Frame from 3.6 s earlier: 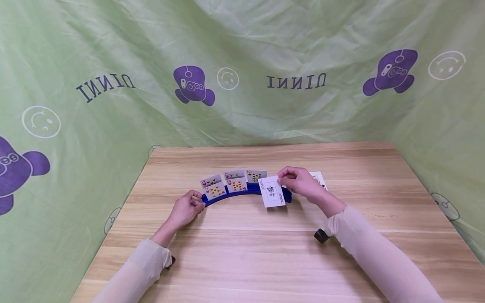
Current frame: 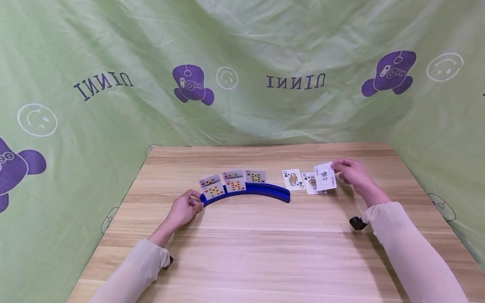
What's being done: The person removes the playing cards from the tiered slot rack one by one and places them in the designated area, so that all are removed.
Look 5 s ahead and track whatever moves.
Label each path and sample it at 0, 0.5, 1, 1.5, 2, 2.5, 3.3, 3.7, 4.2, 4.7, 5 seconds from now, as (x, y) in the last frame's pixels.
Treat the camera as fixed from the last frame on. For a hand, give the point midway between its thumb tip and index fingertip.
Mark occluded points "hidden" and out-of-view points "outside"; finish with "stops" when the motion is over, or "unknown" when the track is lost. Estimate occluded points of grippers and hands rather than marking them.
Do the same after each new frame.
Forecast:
joker playing card: (325, 177) (331, 178) (335, 180) (333, 181) stops
right hand: (333, 166) (338, 167) (343, 169) (341, 171) (342, 171) (337, 170) (327, 170) (321, 171) (312, 172) (304, 171) (299, 172)

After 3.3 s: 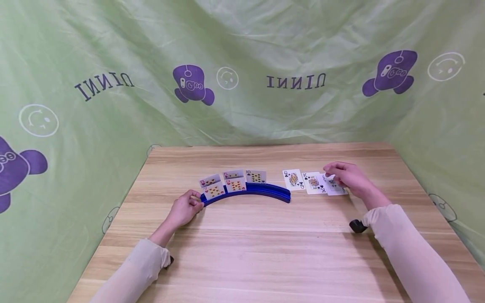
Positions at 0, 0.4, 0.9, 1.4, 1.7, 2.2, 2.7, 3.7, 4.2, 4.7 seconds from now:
right hand: (328, 170) (321, 171) (312, 172) (305, 171) (300, 172) (291, 173) (284, 174) (271, 174) (267, 174) (265, 176)

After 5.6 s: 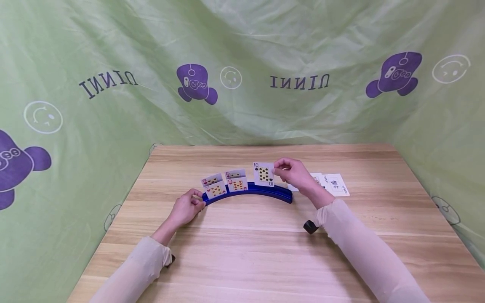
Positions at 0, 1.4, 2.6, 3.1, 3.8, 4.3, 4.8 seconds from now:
ten of spades playing card: (264, 174) (289, 173) (309, 171) (320, 170) (331, 171) (338, 173) (342, 174)
right hand: (274, 170) (297, 165) (319, 163) (329, 162) (340, 163) (346, 164) (350, 165)

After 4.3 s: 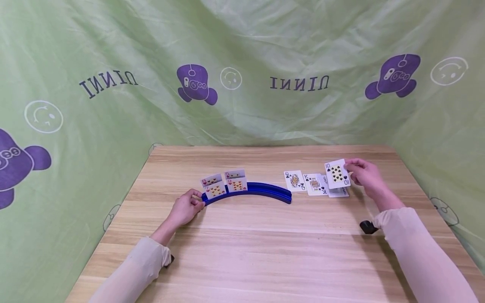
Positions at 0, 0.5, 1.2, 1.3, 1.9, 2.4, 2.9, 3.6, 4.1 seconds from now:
ten of spades playing card: (337, 174) (341, 175) (349, 177) (351, 178) (354, 182) (349, 186) stops
right hand: (345, 165) (349, 166) (357, 168) (358, 168) (362, 171) (363, 173) (360, 171) (351, 168) (342, 169)

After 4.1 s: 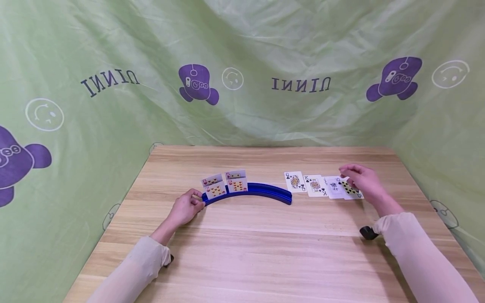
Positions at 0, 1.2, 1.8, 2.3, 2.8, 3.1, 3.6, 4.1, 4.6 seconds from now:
right hand: (343, 170) (318, 171) (306, 171) (294, 175) (284, 176) (276, 177) (267, 179) (258, 180) (252, 182)

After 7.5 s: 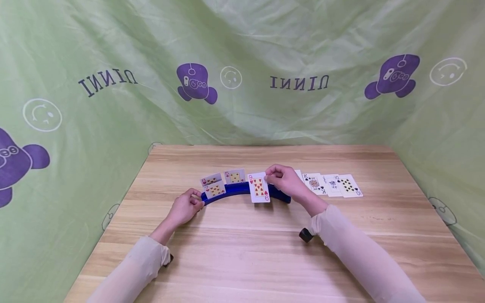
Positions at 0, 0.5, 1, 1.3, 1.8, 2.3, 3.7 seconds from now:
ten of hearts playing card: (259, 188) (266, 187) (275, 188) (282, 190) (291, 192) (301, 193) (302, 205)
right hand: (265, 178) (273, 177) (283, 178) (290, 179) (299, 181) (310, 182) (312, 194)

